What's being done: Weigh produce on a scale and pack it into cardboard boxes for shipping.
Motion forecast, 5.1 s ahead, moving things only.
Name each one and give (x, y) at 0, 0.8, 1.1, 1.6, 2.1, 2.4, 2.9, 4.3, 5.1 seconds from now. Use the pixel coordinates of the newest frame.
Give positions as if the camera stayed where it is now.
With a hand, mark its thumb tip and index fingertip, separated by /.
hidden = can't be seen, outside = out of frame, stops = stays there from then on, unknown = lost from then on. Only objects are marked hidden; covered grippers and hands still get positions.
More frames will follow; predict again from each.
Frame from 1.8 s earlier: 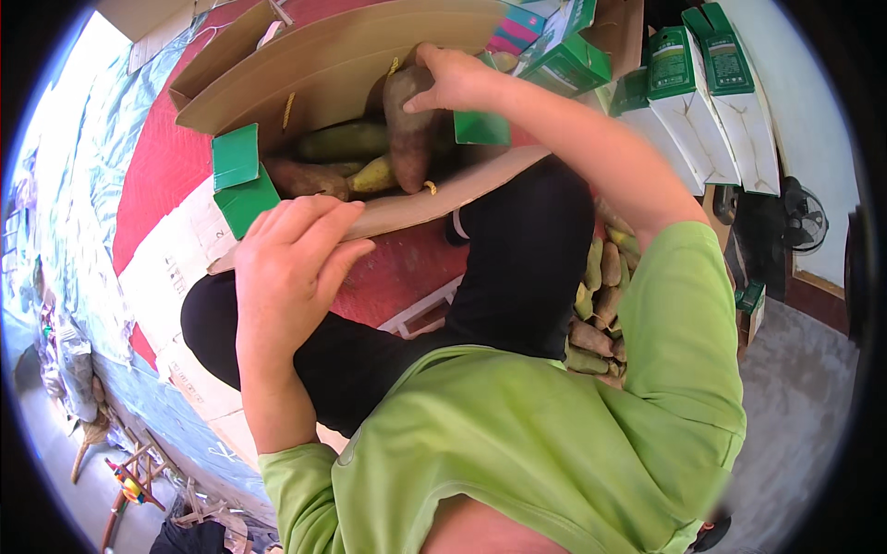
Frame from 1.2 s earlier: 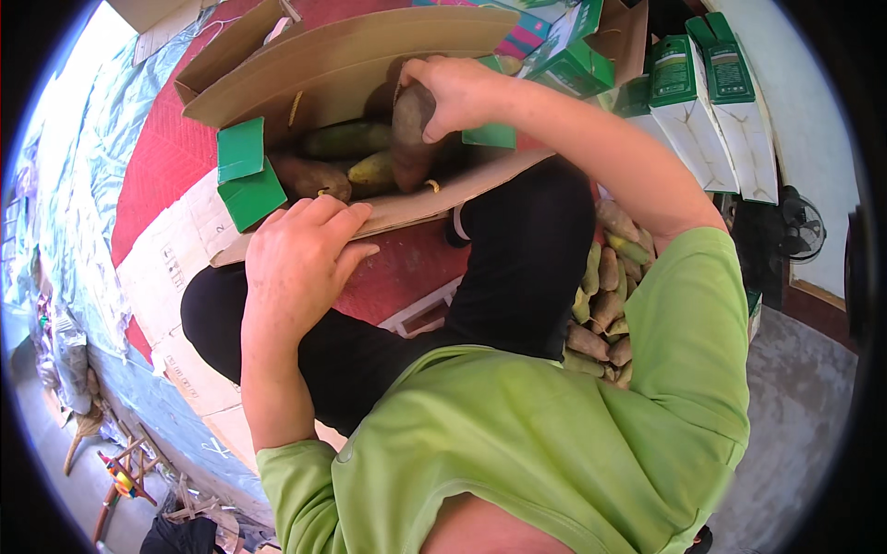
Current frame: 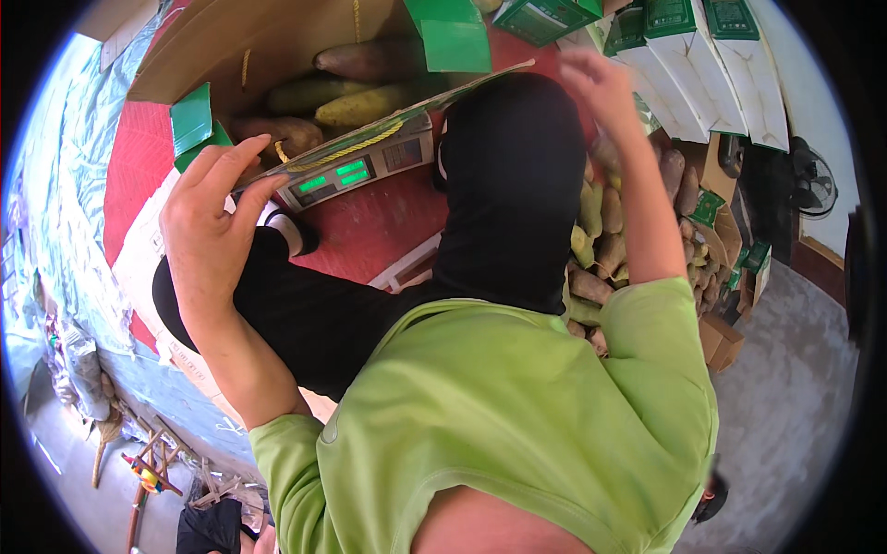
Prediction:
long green radish: hidden hidden hidden (616, 210) outside (308, 49) (326, 86) stops
green and white cardboard box with yellow handles: (326, 90) (337, 81) (328, 89) (320, 96) (302, 98) (306, 106) (308, 111) (288, 59) (60, 266)
left hand: (277, 179)/(265, 143) (274, 166)/(272, 130) (279, 169)/(272, 133) (276, 169)/(272, 135) (265, 173)/(266, 151) (267, 170)/(267, 150) (272, 168)/(268, 134) (267, 174)/(268, 174) (123, 306)/(118, 304)
right hand: (562, 72)/(559, 60) (555, 240)/(558, 224) (556, 228)/(560, 227) (644, 204)/(634, 212) (784, 76)/(756, 86) outside (599, 127)/(595, 119) outside (93, 63)/(97, 54)

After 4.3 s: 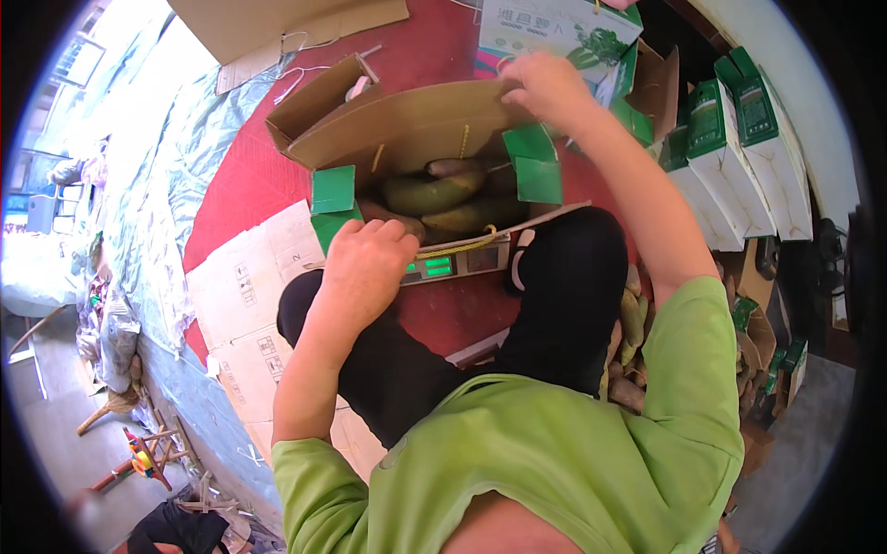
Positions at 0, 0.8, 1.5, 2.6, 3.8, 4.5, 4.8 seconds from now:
green and white cardboard box with yellow handles: (432, 180) (189, 289) (282, 428) (300, 425) hidden hidden hidden
green and white cardboard box with yellow handles: (644, 100) (644, 100) (644, 100) (644, 100) (655, 159) (634, 123) (493, 99)
left hand: (396, 256)/(397, 256) (231, 311)/(227, 308) (261, 467)/(261, 469) (467, 259)/(473, 245) (442, 266)/(446, 248) (423, 231)/(431, 190) (392, 214)/(347, 172)
right hand: (511, 96)/(506, 79) (264, 107)/(266, 100) (262, 386)/(261, 379) (603, 156)/(602, 151) (627, 230)/(629, 229) (687, 241)/(684, 216) (624, 164)/(609, 142)

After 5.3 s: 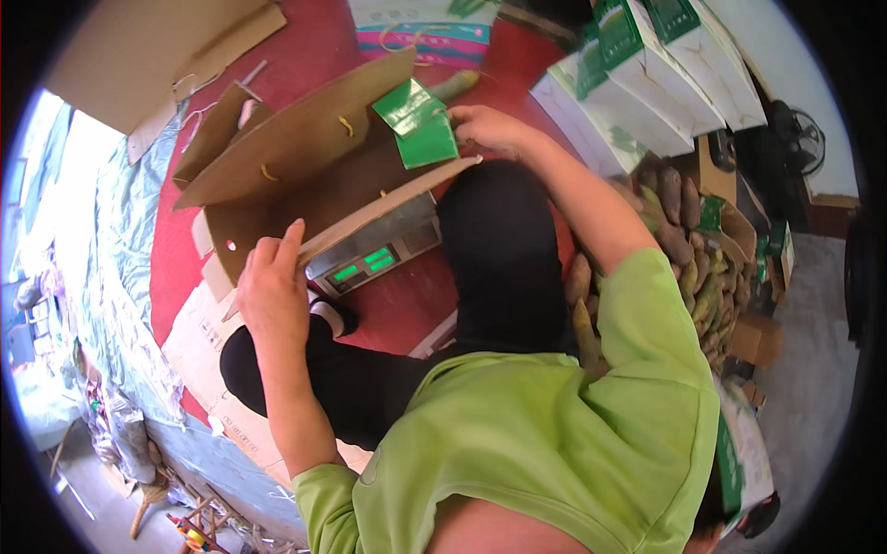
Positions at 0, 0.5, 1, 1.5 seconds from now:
green and white cardboard box with yellow handles: (330, 180) (330, 173) (333, 164) (340, 160)
left hand: (298, 262)/(298, 230) (279, 265)/(295, 231) (283, 254)/(293, 231) (279, 270)/(295, 231)
right hand: (451, 140)/(433, 130) (507, 191)/(502, 183) (507, 289)/(510, 280) (511, 244)/(532, 219)

